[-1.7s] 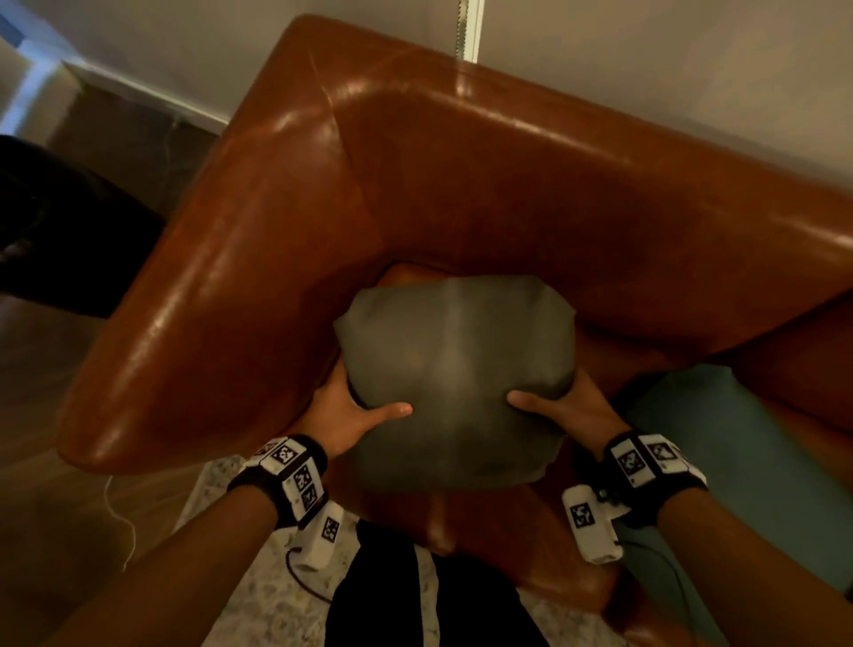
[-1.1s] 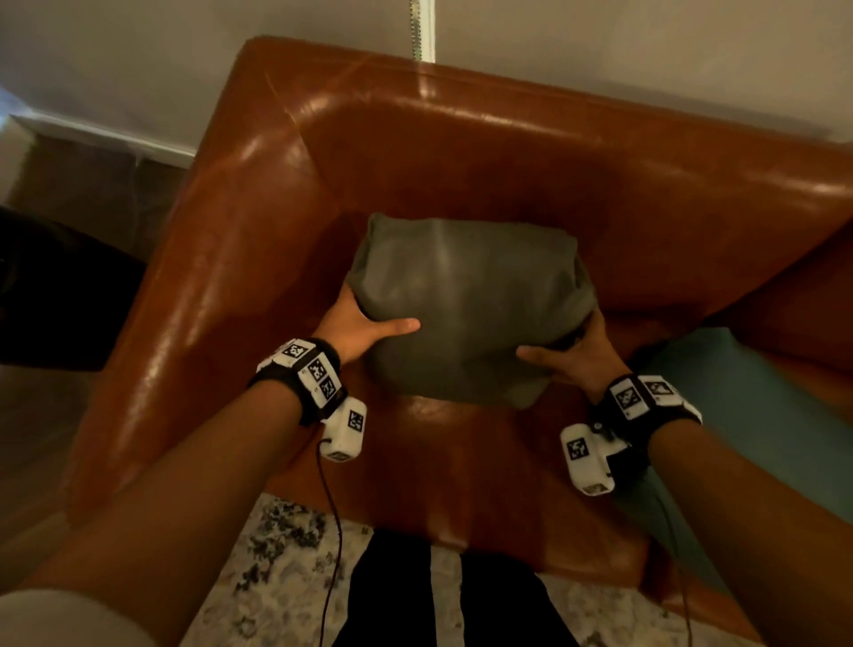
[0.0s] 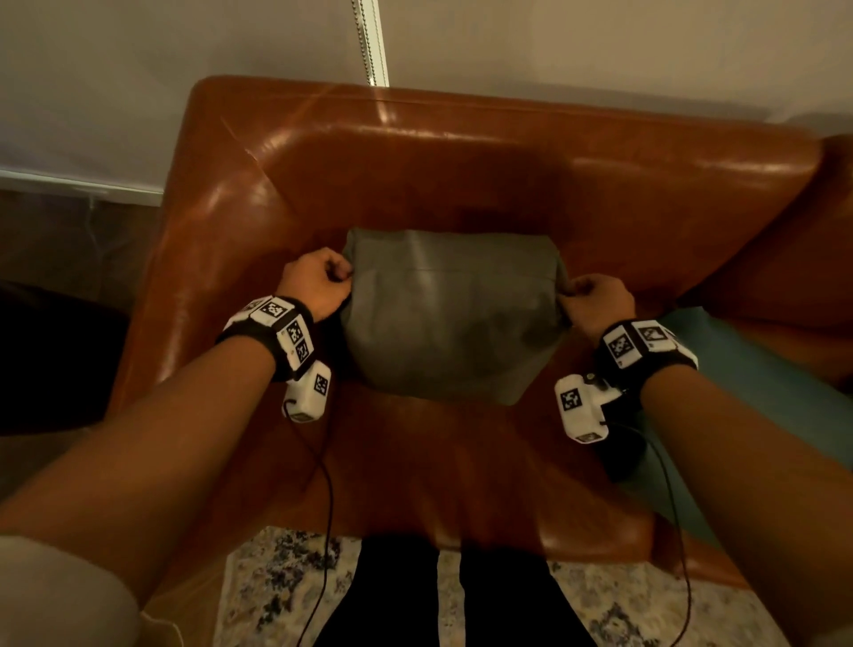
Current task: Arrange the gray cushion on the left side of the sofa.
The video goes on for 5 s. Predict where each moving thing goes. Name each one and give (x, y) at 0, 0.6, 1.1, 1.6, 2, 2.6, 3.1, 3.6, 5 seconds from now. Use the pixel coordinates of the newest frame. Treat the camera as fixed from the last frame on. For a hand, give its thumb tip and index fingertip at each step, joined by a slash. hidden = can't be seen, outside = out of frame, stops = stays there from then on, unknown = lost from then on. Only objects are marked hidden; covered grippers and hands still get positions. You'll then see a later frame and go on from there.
gray cushion: (453, 312) (452, 307) (450, 308) (450, 309) (452, 306) (456, 308) (459, 301) (461, 281) (465, 285)
left hand: (345, 280)/(348, 274) (329, 247)/(320, 249) (312, 232)/(314, 236) (313, 245)/(298, 219) (309, 249)/(302, 239) (324, 232)/(312, 239) (364, 269)/(360, 254) (427, 308)/(428, 310) (446, 347)/(438, 246)
right hand: (556, 297)/(562, 290) (598, 277)/(591, 281) (598, 265)/(593, 273) (607, 264)/(604, 257) (613, 270)/(630, 253) (617, 256)/(626, 259) (628, 254)/(622, 253) (489, 265)/(478, 308) (483, 301)/(507, 238)

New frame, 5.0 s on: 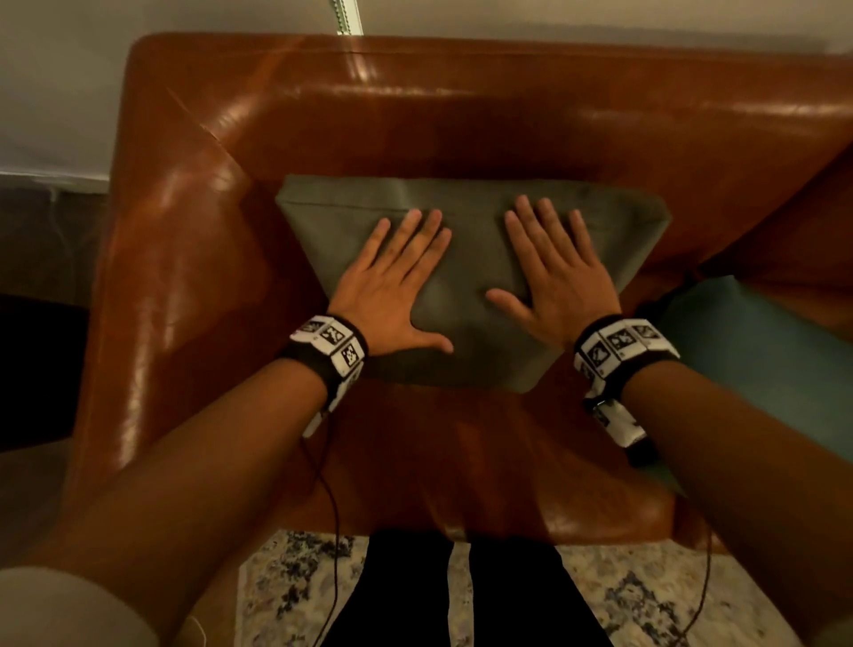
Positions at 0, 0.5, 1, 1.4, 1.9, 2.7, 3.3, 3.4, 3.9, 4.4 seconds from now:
gray cushion: (469, 273) (465, 288) (469, 270) (461, 288) (519, 290) (484, 308) (495, 312) (499, 312) (488, 312) (485, 326)
left hand: (452, 345)/(437, 230) (392, 316)/(296, 262) (464, 224)/(422, 166) (393, 271)/(316, 218) (405, 248)/(393, 236) (466, 342)/(442, 250) (392, 287)/(374, 277) (360, 290)/(357, 276) (344, 272)/(305, 258) (354, 303)/(323, 252)
right hand: (492, 291)/(516, 216) (517, 309)/(564, 196) (567, 319)/(590, 244) (519, 318)/(547, 237) (601, 315)/(711, 199) (556, 310)/(560, 250) (575, 281)/(590, 246) (614, 251)/(602, 261) (616, 266)/(633, 270) (613, 305)/(613, 294)

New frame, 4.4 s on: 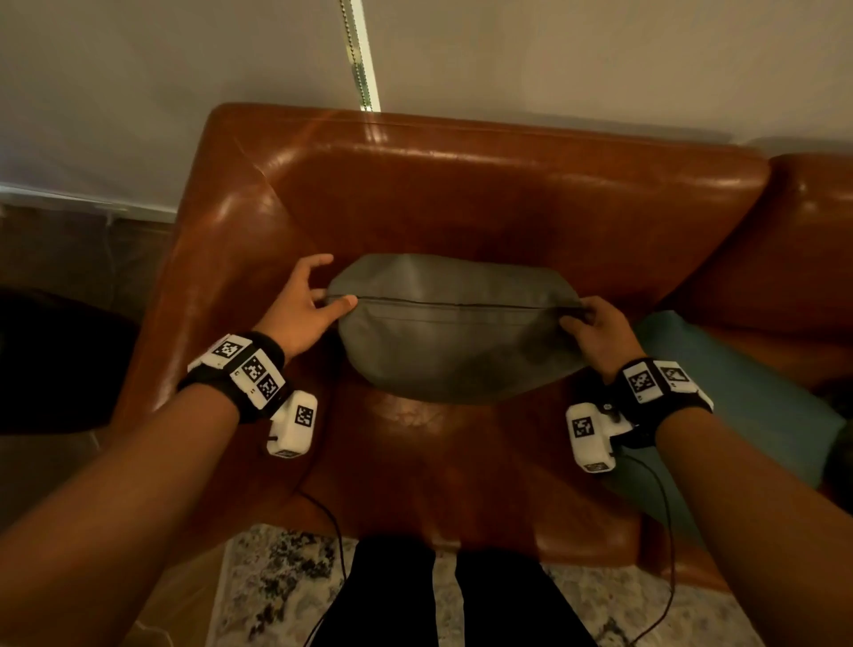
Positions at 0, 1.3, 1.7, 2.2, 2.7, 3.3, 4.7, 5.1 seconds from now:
gray cushion: (456, 326) (414, 335) (417, 333) (432, 328) (421, 324) (433, 312) stops
left hand: (353, 297)/(333, 259) (431, 377)/(427, 288) (441, 374)/(439, 284) (456, 358)/(469, 284) (427, 353)/(436, 282) (438, 336)/(444, 267) (545, 259)/(549, 262) (500, 322)/(491, 257)
right hand: (560, 317)/(561, 310) (600, 290)/(582, 277) (520, 317)/(521, 306) (542, 319)/(550, 308) (548, 306)/(534, 297) (576, 275)/(568, 276) (565, 303)/(574, 287) (580, 285)/(576, 274)

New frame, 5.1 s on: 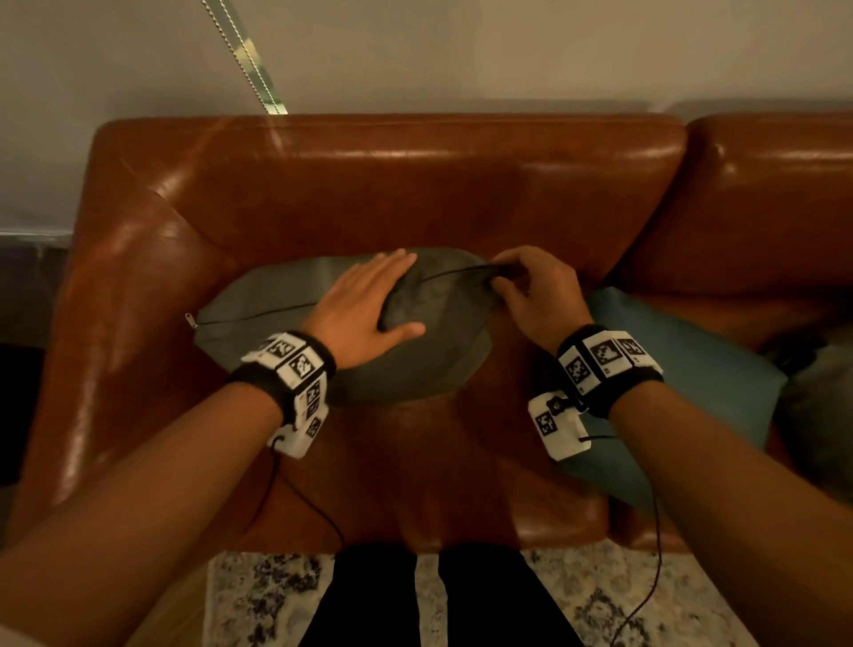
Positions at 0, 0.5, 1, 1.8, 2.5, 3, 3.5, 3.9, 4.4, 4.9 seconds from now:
gray cushion: (357, 326) (368, 320) (374, 312) (358, 301) (370, 295) (372, 298) (382, 287) (385, 318) (386, 296) (379, 306)
left hand: (421, 325)/(408, 258) (370, 336)/(348, 269) (318, 371)/(285, 287) (316, 274)/(268, 196) (298, 333)/(252, 303) (315, 350)/(251, 298) (337, 326)/(289, 240) (284, 327)/(203, 315) (321, 325)/(263, 265) (326, 353)/(294, 306)
right hand: (500, 278)/(493, 267) (506, 252)/(505, 236) (397, 353)/(403, 265) (423, 357)/(455, 266) (419, 337)/(454, 255) (418, 347)/(447, 244) (438, 354)/(479, 275) (432, 346)/(481, 276) (426, 336)/(456, 280) (415, 344)/(444, 291)

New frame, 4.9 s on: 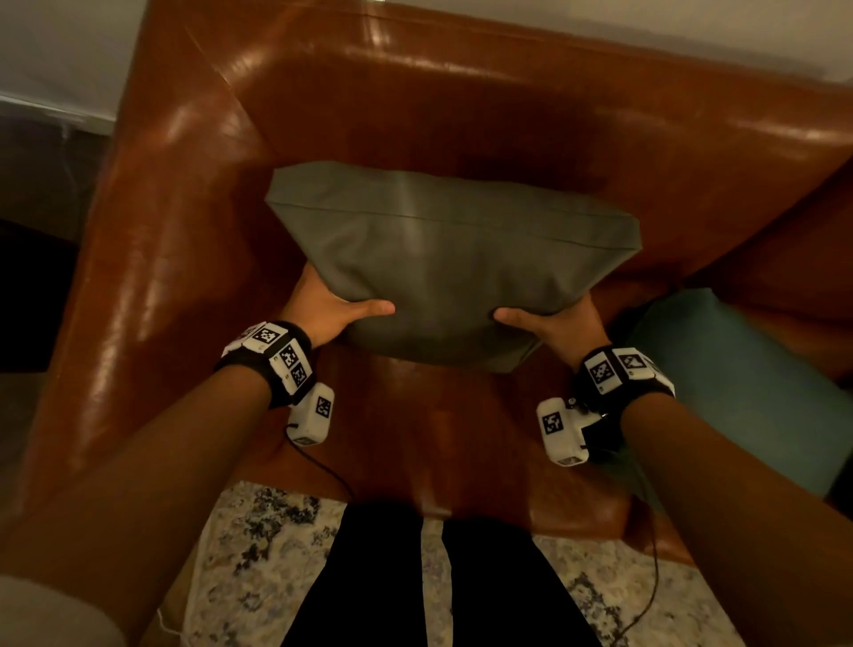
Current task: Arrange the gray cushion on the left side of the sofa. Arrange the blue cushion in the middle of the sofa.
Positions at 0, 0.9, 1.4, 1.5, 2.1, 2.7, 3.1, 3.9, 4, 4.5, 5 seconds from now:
blue cushion: (736, 394) (736, 394) (736, 394) (736, 394) (736, 394) (736, 394) (727, 424) (777, 391) (803, 360) (761, 308) (770, 314)
left hand: (396, 306)/(361, 244) (392, 300)/(363, 244) (390, 307)/(354, 249) (389, 313)/(356, 250) (391, 389)/(351, 330) (631, 480)/(594, 420) (707, 423)/(663, 368) (758, 403)/(702, 343) (767, 402)/(702, 328) (760, 366)/(653, 287) (707, 252)/(693, 255)
right hand: (498, 314)/(535, 258) (491, 302)/(537, 255) (491, 309)/(534, 259) (492, 313)/(536, 261) (567, 372)/(617, 343) (754, 473)/(772, 446) (828, 470)/(835, 458) outside outside outside outside

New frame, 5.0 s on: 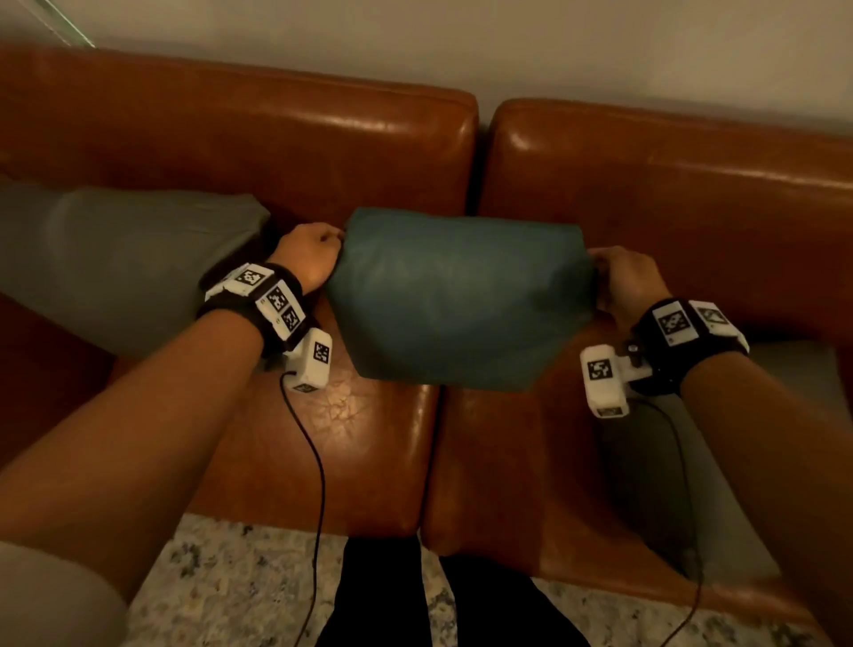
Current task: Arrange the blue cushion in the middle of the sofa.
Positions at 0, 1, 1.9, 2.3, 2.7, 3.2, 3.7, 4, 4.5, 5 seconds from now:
blue cushion: (461, 296) (459, 294) (466, 280) (468, 283) (461, 292) (453, 281) (459, 300) (460, 299) (476, 291) (465, 275)
left hand: (335, 235)/(347, 241) (321, 206)/(312, 196) (385, 287)/(364, 203) (428, 353)/(437, 284) (397, 345)/(331, 260) (397, 309)/(353, 254) (453, 313)/(446, 216) (393, 291)/(338, 257) (427, 320)/(378, 219) (441, 293)/(408, 204)
right hand: (598, 250)/(574, 253) (619, 256)/(636, 240) (572, 294)/(606, 237) (496, 350)/(501, 296) (537, 349)/(591, 253) (512, 331)/(541, 224) (484, 327)/(558, 260) (497, 327)/(562, 269) (522, 338)/(642, 284) (517, 334)/(584, 260)

